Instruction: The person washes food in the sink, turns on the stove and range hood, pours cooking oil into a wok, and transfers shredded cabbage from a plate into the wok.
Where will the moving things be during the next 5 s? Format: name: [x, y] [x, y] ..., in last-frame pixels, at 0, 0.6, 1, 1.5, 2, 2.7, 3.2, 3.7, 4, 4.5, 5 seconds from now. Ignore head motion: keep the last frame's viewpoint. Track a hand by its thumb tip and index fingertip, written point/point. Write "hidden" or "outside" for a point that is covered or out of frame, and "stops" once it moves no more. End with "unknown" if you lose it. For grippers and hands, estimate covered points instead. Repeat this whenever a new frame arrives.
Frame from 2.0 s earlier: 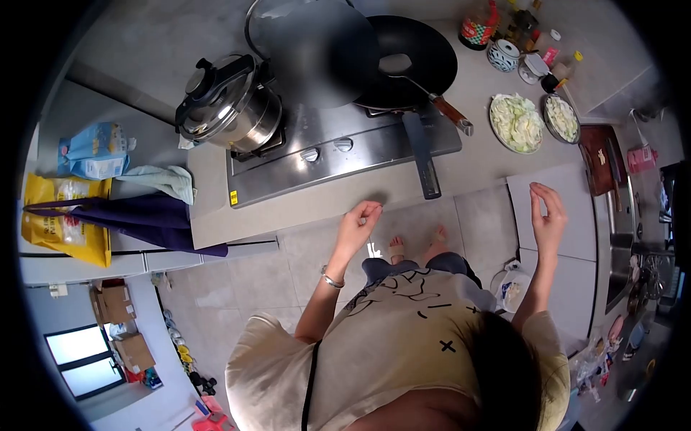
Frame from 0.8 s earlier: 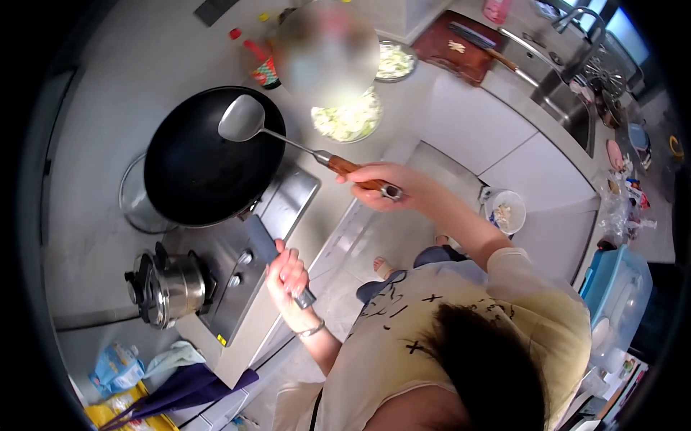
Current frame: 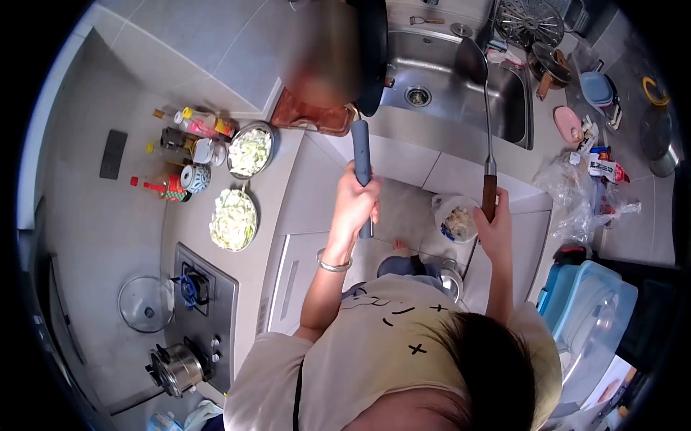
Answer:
black wok with gray handle: [362, 54] [276, 90] [177, 262] [166, 307] [170, 305] [170, 298] stops
metal spatula with wooden handle: [489, 142] [420, 120] [209, 240] [178, 313] [173, 316] [179, 317] [183, 313] [183, 310] [181, 298] [184, 304] [183, 305]
left hand: [381, 180]/[372, 175] [295, 256]/[296, 243] [238, 353]/[234, 347] [201, 355]/[198, 353] [202, 351]/[198, 348] [201, 343]/[198, 339] [203, 347]/[205, 335] [231, 359]/[229, 353] [231, 366]/[228, 361] [229, 367]/[226, 363] [233, 372]/[230, 368]
right hand: [478, 208]/[488, 192] [418, 190]/[422, 165] [252, 289]/[236, 270] [200, 336]/[196, 331] [186, 332]/[186, 330] [181, 327]/[186, 329] [189, 313]/[198, 328] [180, 314]/[188, 322] [193, 315]/[190, 301] [192, 316]/[187, 306] [191, 317]/[181, 306]

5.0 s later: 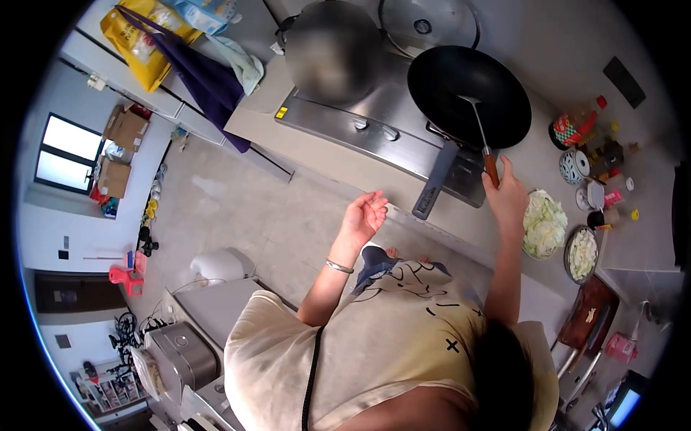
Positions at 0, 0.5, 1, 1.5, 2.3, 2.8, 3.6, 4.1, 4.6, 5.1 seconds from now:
light blue hand towel: [240, 61] [240, 61] [240, 61] [240, 61] [240, 61] [240, 61] [240, 61] [240, 61] [226, 64] [196, 65]
left hand: [371, 193]/[380, 192] [370, 195]/[379, 192] [375, 194]/[382, 191] [376, 195]/[384, 194] [366, 219]/[373, 215] [370, 224]/[377, 220] [201, 225]/[203, 221] [183, 186]/[185, 182] [194, 116]/[199, 115] [192, 77]/[208, 69]
right hand: [488, 174]/[502, 160] [519, 181]/[523, 179] [546, 216]/[545, 229] [549, 212]/[548, 226] [540, 205]/[539, 214] [508, 218]/[508, 226] [228, 177]/[231, 179] [248, 66]/[251, 65] [228, 73]/[238, 68] [183, 79]/[194, 76]

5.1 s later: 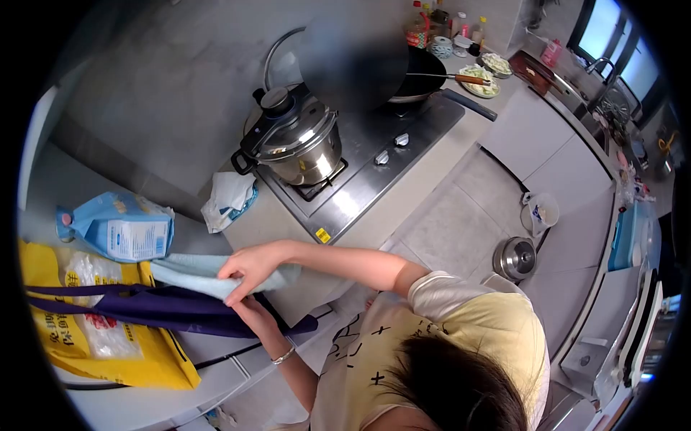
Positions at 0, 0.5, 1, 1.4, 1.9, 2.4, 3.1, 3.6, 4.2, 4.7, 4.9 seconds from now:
light blue hand towel: [216, 275] [199, 282] [197, 282] [205, 300] [207, 282] [211, 259] [212, 280] [210, 269] [215, 263] stops
left hand: [224, 300]/[221, 279] [206, 287]/[208, 270] [206, 287]/[208, 272] [211, 288]/[213, 274] [220, 273]/[224, 264] [237, 278]/[225, 277] [288, 322]/[286, 315] [269, 269]/[247, 260] [318, 271]/[295, 265] [458, 269]/[441, 253] [481, 251]/[469, 235]
right hand: [233, 299]/[235, 286] [202, 310]/[196, 296] [208, 320]/[191, 293] [209, 306]/[208, 269] [224, 302]/[215, 282] [228, 274]/[223, 257] [318, 278]/[317, 279] [399, 287]/[398, 287] [479, 274]/[476, 273] [520, 257]/[517, 256] [524, 252]/[522, 253]

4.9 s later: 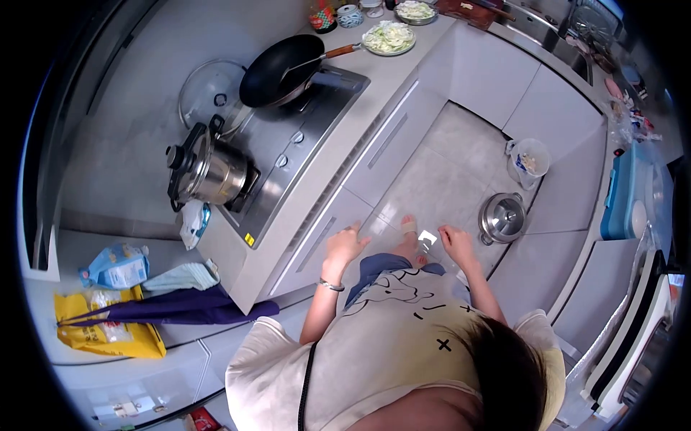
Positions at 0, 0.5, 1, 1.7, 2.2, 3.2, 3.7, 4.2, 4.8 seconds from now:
left hand: [369, 240]/[356, 223] [392, 177]/[383, 161] [377, 95]/[379, 92] outside outside outside outside outside outside
right hand: [443, 232]/[442, 232] [452, 132]/[452, 132] unknown

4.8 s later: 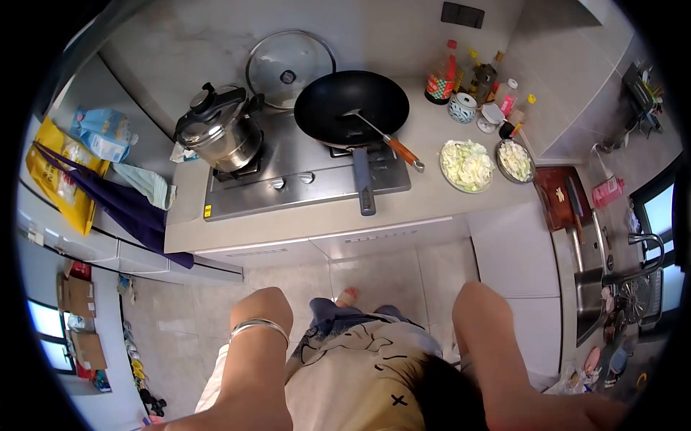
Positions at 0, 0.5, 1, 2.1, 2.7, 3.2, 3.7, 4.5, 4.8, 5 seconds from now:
metal spatula with wooden handle: [384, 136] [384, 136] [384, 136] [384, 136] [384, 136] [384, 136] [384, 136] [386, 126] [412, 100] [419, 100]

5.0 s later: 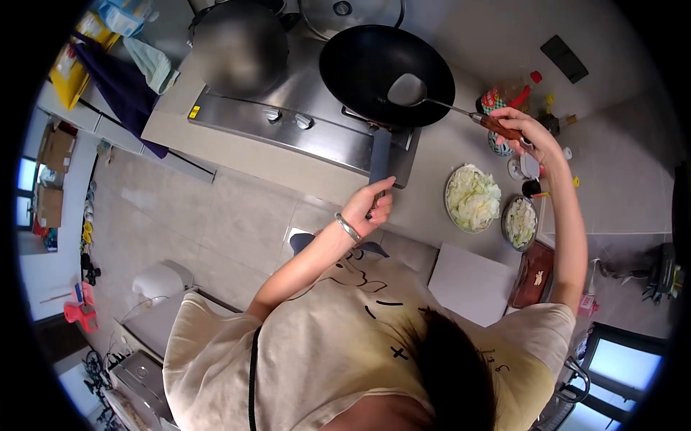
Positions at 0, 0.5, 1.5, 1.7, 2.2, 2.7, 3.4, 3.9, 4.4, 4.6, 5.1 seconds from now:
black wok with gray handle: [387, 77] [385, 76] [385, 77] [383, 76] [382, 76] [384, 76] [382, 76] [384, 75] [389, 74] [392, 74] [402, 79]
metal spatula with wooden handle: [466, 113] [470, 114] [438, 92] [458, 109] [452, 95] [462, 115] [484, 117] [432, 131] [408, 112] [411, 107] [411, 116]
right hand: [504, 119]/[493, 115] [505, 119]/[491, 113] [478, 98]/[467, 93] [494, 103]/[482, 101] [485, 95]/[475, 93] [461, 162]/[462, 156] [458, 175]/[454, 179] [436, 170]/[435, 175] [417, 154]/[428, 134] [417, 147]/[426, 130] [403, 155]/[418, 146]

